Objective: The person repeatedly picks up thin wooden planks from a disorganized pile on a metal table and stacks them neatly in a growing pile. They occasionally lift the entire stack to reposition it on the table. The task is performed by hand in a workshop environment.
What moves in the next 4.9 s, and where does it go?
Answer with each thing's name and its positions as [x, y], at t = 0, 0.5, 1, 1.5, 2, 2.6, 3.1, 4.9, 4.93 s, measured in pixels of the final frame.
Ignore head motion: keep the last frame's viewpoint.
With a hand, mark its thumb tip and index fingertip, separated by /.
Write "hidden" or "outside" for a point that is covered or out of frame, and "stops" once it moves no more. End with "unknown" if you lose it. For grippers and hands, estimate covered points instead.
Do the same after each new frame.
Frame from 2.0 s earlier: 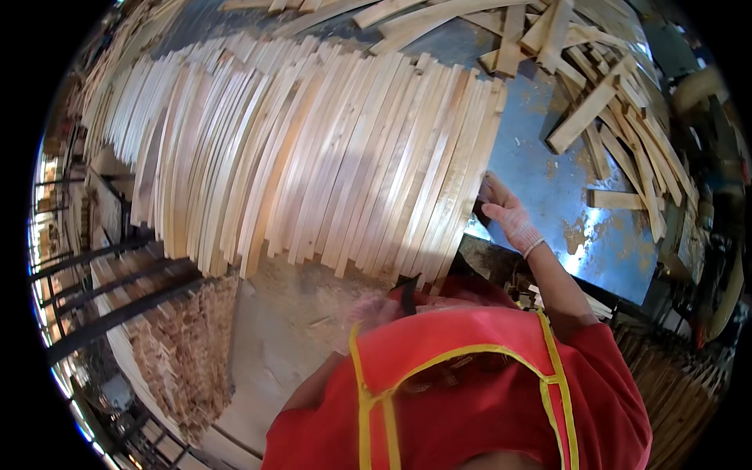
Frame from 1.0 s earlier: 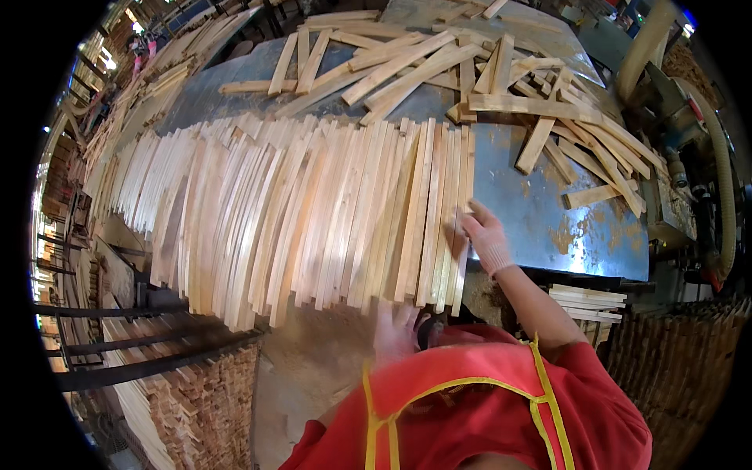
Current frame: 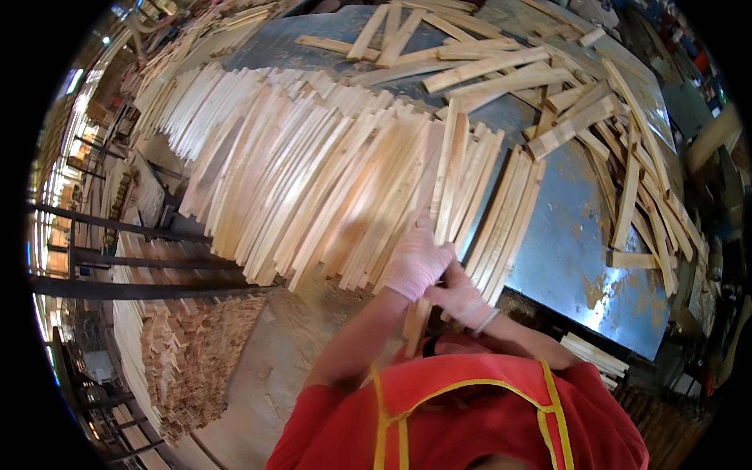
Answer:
bundle of pale wooden planks: [441, 206] [436, 211] [451, 222] [472, 229] [469, 247] [251, 353] [149, 411] [123, 332] [123, 332]
long wooden plank: [437, 217] [241, 169] [244, 181] hidden hidden hidden hidden hidden hidden
left hand: [449, 247]/[422, 210] [261, 189]/[250, 172] [321, 299]/[305, 289] [389, 307]/[386, 302] [438, 299]/[410, 264] [291, 446]/[238, 421] [224, 467]/outside [161, 374]/[144, 355] [170, 377]/[154, 357]
right hand: [418, 286]/[431, 253] [478, 261]/[500, 237] [473, 272]/[499, 248] [525, 241]/[532, 229] [534, 266]/[529, 253] [324, 382]/[313, 336] [184, 393]/[184, 379] [237, 404]/[245, 383] [241, 404]/[250, 383]

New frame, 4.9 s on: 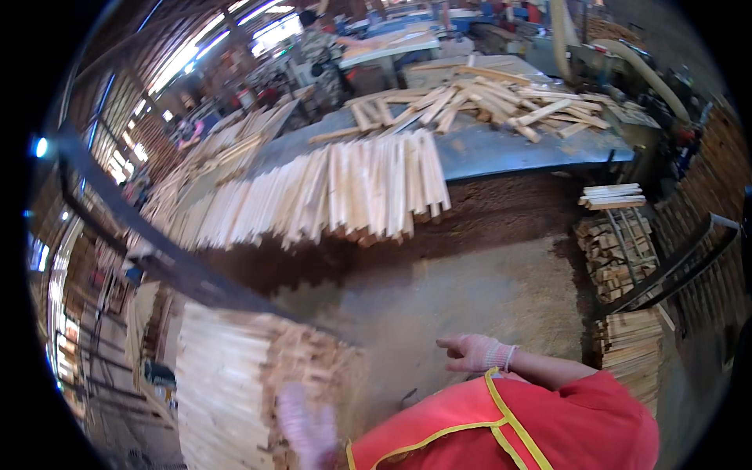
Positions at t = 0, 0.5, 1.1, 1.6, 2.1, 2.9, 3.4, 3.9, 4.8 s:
thin wooden plank: hidden hidden [481, 110] [494, 129] [453, 153] [433, 186] [433, 186] hidden hidden
thin wooden plank: hidden hidden hidden hidden hidden [472, 110] [478, 138] [445, 163] [435, 165]
thin wooden plank: hidden hidden hidden hidden hidden hidden [469, 98] [469, 98] [447, 145]
left hand: [321, 414]/[288, 392] [466, 277]/[464, 253] [474, 189]/[467, 179] [443, 180]/[437, 182] [469, 176]/[449, 173] [468, 144]/[448, 136] [499, 154]/[490, 155] [460, 177]/[450, 182] [461, 186]/[444, 170]
right hand: [444, 368]/[437, 342] [495, 276]/[493, 262] [493, 155]/[494, 145] [483, 134]/[477, 138] [453, 166]/[451, 169] [469, 109]/[481, 103] [484, 139]/[476, 139] [472, 143]/[468, 138] [452, 163]/[456, 170]

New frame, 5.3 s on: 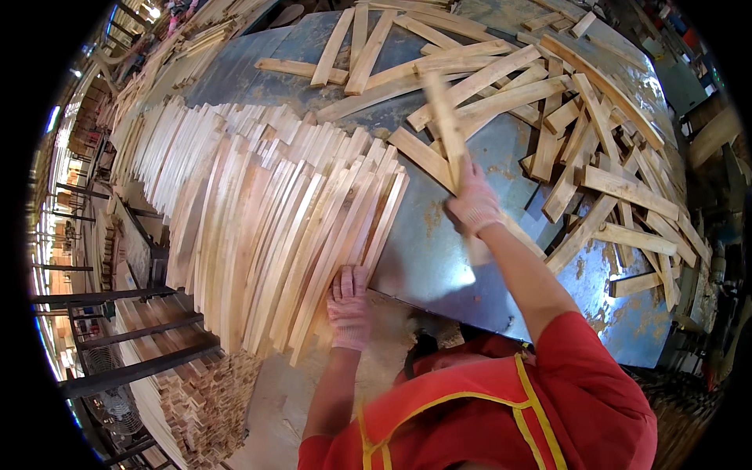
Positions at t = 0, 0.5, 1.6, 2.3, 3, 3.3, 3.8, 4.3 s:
thin wooden plank: [454, 159] [456, 224] [385, 256] hidden hidden hidden hidden hidden
thin wooden plank: [468, 194] [467, 226] [396, 261] hidden hidden hidden hidden hidden
thin wooden plank: hidden [590, 220] [590, 213] [427, 259] [440, 251] [440, 251] hidden hidden
thin wooden plank: hidden hidden [572, 233] [572, 233] [572, 233] [551, 253] [454, 251] [444, 213]
thin wooden plank: hidden hidden hidden hidden [611, 212] [611, 212] [514, 214] [464, 207]
left hand: [365, 295]/[360, 266] [425, 312]/[409, 286] [545, 282]/[535, 259] [407, 324]/[390, 304] [423, 301]/[411, 265] [495, 303]/[488, 266] [458, 329]/[440, 281] [444, 274]/[421, 237]
right hand: [453, 200]/[469, 160] [445, 269]/[459, 242] [619, 209]/[624, 179] [435, 233]/[442, 230] [542, 224]/[552, 193] [565, 255]/[583, 240] [455, 287]/[465, 281] [455, 260]/[453, 245]

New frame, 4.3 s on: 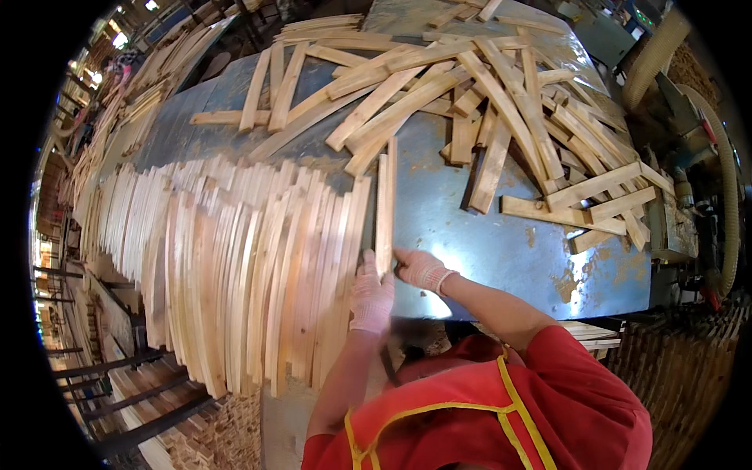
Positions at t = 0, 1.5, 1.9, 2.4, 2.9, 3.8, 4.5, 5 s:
thin wooden plank: [383, 223] [370, 245] hidden hidden hidden hidden hidden hidden
thin wooden plank: [391, 211] [381, 245] hidden hidden hidden hidden hidden hidden
thin wooden plank: [511, 117] [465, 153] [404, 194] [389, 247] [389, 247] hidden hidden hidden
thin wooden plank: [593, 186] [593, 186] [523, 162] [472, 223] [398, 243] [398, 243] hidden hidden
thin wooden plank: hidden [486, 143] [486, 143] [486, 143] [481, 142] [429, 238] [401, 249] hidden
thin wooden plank: hidden hidden hidden hidden [498, 132] [498, 132] [416, 157] [425, 241]
left hand: [393, 280]/[362, 250] [377, 314]/[360, 284] [421, 280]/[395, 248] [389, 335]/[373, 308] [396, 326]/[383, 297] [394, 319]/[384, 292] [402, 329]/[391, 295] [415, 322]/[400, 296]
right hand: [399, 264]/[396, 251] [474, 218]/[494, 186] [489, 192]/[479, 169] [463, 225]/[466, 194] [439, 212]/[450, 199] [421, 311]/[422, 287] [450, 230]/[455, 220] [503, 239]/[519, 224]

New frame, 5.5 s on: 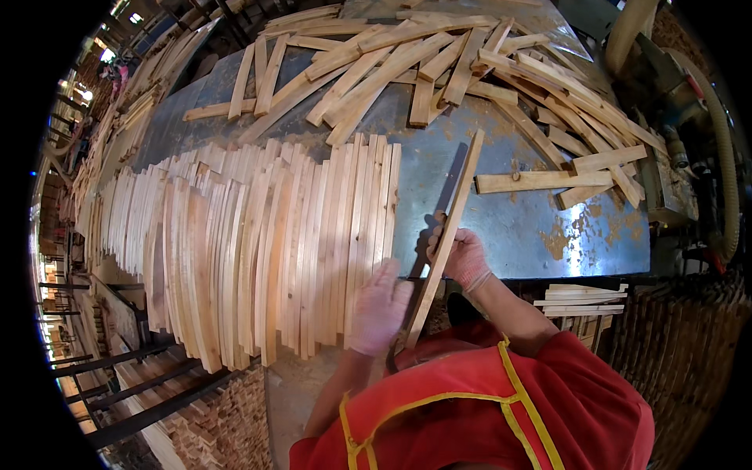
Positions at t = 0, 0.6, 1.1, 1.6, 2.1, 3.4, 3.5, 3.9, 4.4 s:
long wooden plank: [447, 235] [383, 215] [241, 272] hidden hidden hidden hidden hidden hidden
thin wooden plank: [543, 181] [513, 167] [399, 247] [394, 230] hidden hidden hidden hidden hidden
thin wooden plank: hidden hidden hidden [511, 91] [453, 110] [410, 215] hidden hidden hidden
thin wooden plank: hidden hidden hidden hidden hidden [518, 162] [517, 162] [458, 179] [444, 207]
thin wooden plank: hidden hidden hidden hidden hidden [563, 80] [563, 80] [515, 64] [479, 197]
left hand: [412, 291]/[386, 257] [393, 272]/[376, 258] [273, 305]/[255, 283] [249, 289]/[224, 273] [397, 283]/[389, 252] [425, 288]/[411, 257] [454, 278]/[438, 242] [460, 265]/[445, 228] [460, 293]/[432, 269]
right hand: [457, 231]/[438, 216] [520, 180]/[519, 163] [398, 258]/[398, 239] [468, 195]/[470, 178] [489, 122]/[477, 89] [506, 181]/[520, 165] [508, 185]/[517, 169] [526, 92]/[533, 64] [485, 248]/[486, 232]

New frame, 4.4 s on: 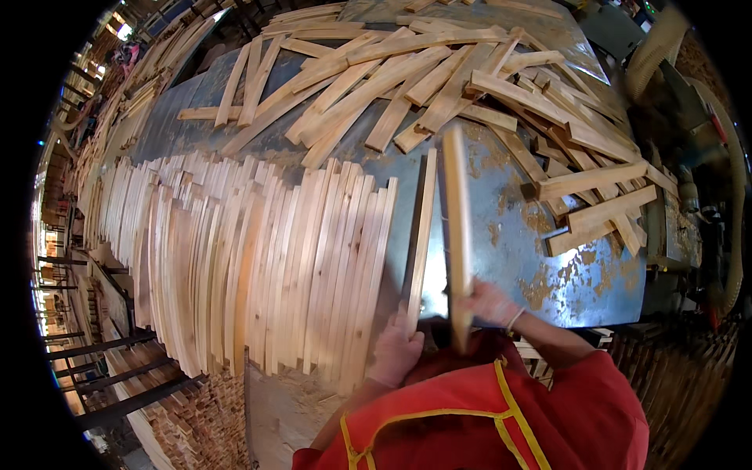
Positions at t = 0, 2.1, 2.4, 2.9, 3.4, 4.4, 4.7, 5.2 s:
thin wooden plank: hidden hidden [542, 195] [512, 249] [472, 243] [409, 250] hidden hidden
thin wooden plank: hidden hidden [577, 163] [539, 180] [549, 219] [419, 251] [419, 251] hidden
thin wooden plank: hidden hidden hidden [585, 147] [585, 147] [501, 141] [474, 137] [429, 248]
left hand: [424, 333]/[400, 303] [191, 335]/[177, 325] [340, 333]/[321, 307] [460, 306]/[452, 264] [450, 331]/[451, 310] [416, 321]/[410, 289] [413, 320]/[411, 289] [433, 329]/[418, 293]
right hand: [456, 290]/[463, 270] [403, 327]/[404, 305] [502, 207]/[496, 174] [510, 202]/[491, 175] [541, 205]/[542, 178] [461, 192]/[471, 185] [469, 145]/[471, 142] [438, 301]/[440, 285]

